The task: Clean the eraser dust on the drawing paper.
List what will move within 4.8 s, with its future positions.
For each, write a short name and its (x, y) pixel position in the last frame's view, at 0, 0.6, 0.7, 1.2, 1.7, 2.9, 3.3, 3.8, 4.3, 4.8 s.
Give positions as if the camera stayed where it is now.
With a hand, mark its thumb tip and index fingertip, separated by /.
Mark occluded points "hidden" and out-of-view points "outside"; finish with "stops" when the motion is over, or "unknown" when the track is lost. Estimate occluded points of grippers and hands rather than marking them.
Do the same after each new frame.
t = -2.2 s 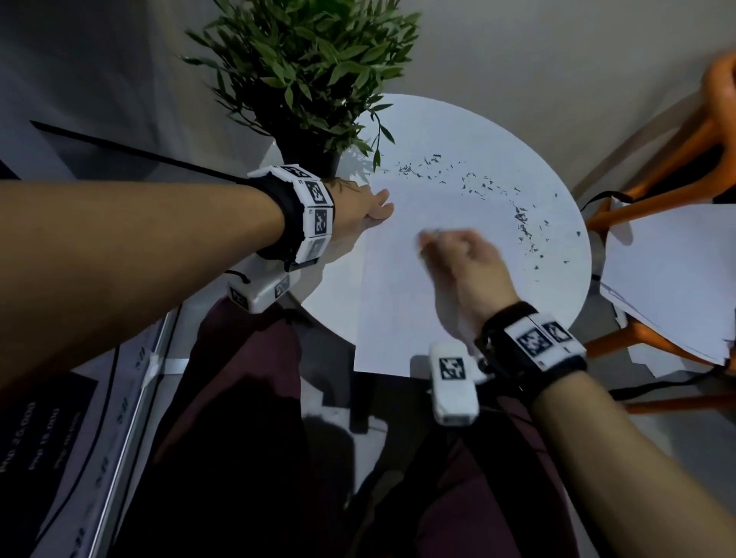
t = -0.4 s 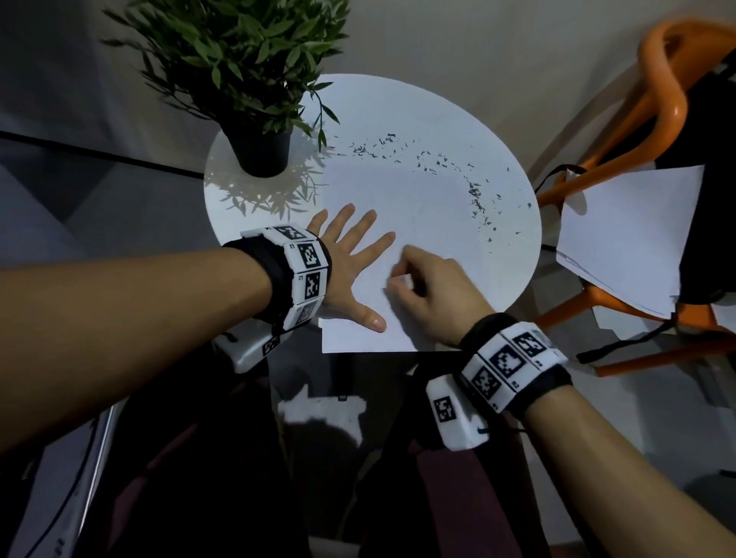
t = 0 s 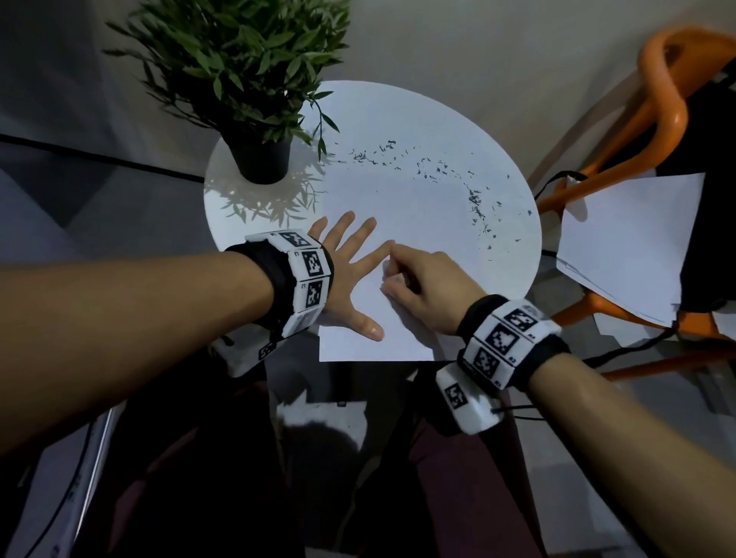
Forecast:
small white eraser: hidden hidden hidden hidden (393, 291) hidden (432, 262) (377, 310) (411, 247) (392, 262)
left hand: (383, 336)/(389, 239) (381, 336)/(390, 239) (383, 335)/(390, 239) (383, 335)/(391, 239) (386, 336)/(390, 239) (372, 250)/(389, 218) (374, 249)/(385, 214) (375, 268)/(396, 234) (366, 257)/(394, 234) (369, 257)/(394, 239)
right hand: (391, 284)/(398, 285) (393, 291)/(402, 290) (411, 277)/(419, 276) (399, 286)/(409, 285) (397, 280)/(394, 289) (371, 310)/(381, 316) (434, 249)/(434, 263) (383, 301)/(384, 310) (419, 244)/(419, 249) (356, 301)/(364, 307)

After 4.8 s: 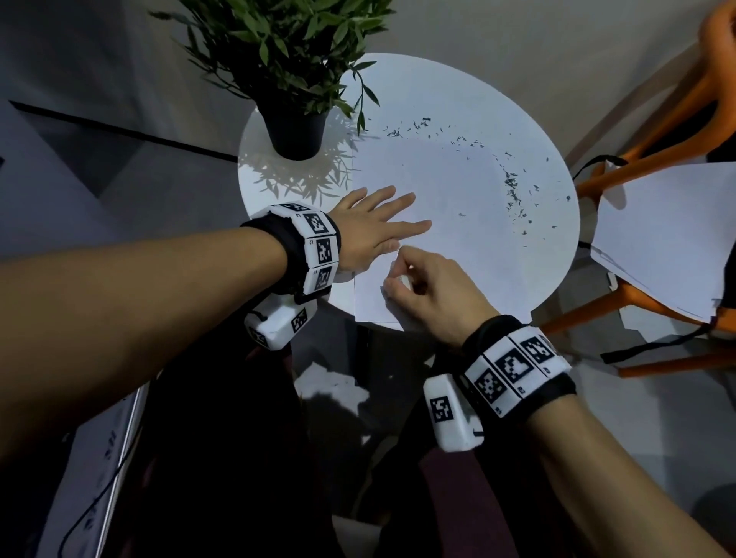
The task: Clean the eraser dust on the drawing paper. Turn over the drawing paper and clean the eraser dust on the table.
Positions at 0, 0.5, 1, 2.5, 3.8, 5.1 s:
white drawing paper: (435, 230) (435, 230) (435, 230) (435, 230) (435, 230) (456, 224)
small white eraser: (427, 243) (407, 257) (478, 207) (478, 166) (466, 128) (535, 222)
left hand: (401, 238)/(427, 220) (399, 236)/(428, 219) (366, 231)/(427, 214) (405, 244)/(424, 212) (397, 242)/(414, 220) (392, 170)/(383, 174)
right hand: (389, 280)/(397, 287) (411, 248)/(409, 264) (484, 208)/(478, 218) (477, 166)/(475, 182) (468, 123)/(459, 132) (547, 216)/(532, 215)

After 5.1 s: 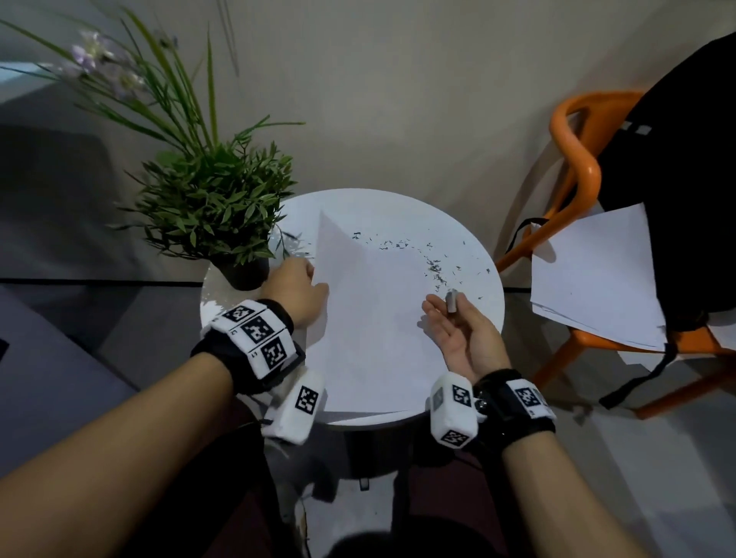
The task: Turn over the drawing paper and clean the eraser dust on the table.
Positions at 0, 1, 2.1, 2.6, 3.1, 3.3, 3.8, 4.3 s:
white drawing paper: (374, 322) (370, 261) (391, 318) (391, 324) (389, 332) (390, 339) (361, 416) (359, 432)
small white eraser: (452, 301) (459, 306) (481, 281) (464, 278) (452, 284) (455, 286) (295, 302) (275, 312)
left hand: (322, 286)/(314, 291) (369, 190)/(363, 172) (325, 258)/(308, 278) (316, 316)/(317, 327) (328, 283)/(341, 293) (336, 327)/(343, 305) (319, 354)/(307, 332) (307, 361)/(308, 375)
right hand: (460, 294)/(447, 296) (466, 299)/(454, 303) (487, 268)/(458, 275) (462, 274)/(454, 287) (448, 281)/(445, 293) (451, 286)/(452, 295) (290, 300)/(302, 296) (270, 310)/(272, 304)

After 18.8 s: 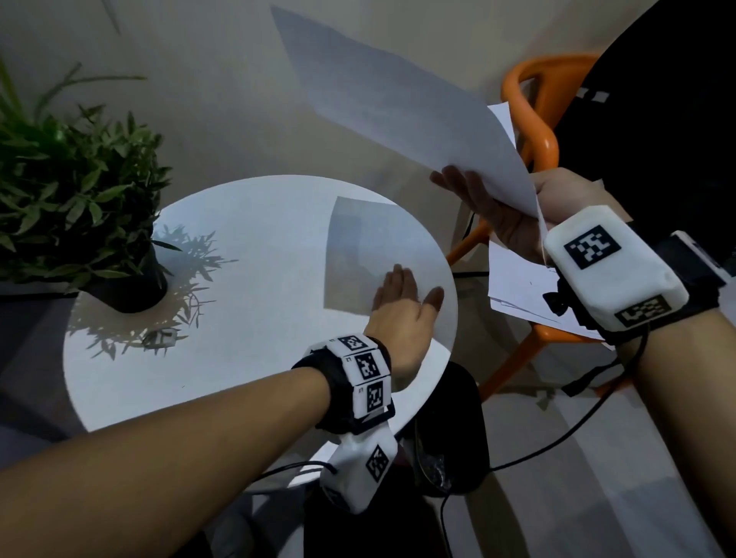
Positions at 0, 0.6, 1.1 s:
left hand: (433, 291)/(403, 267) (418, 265)/(405, 261) (293, 261)/(293, 236)

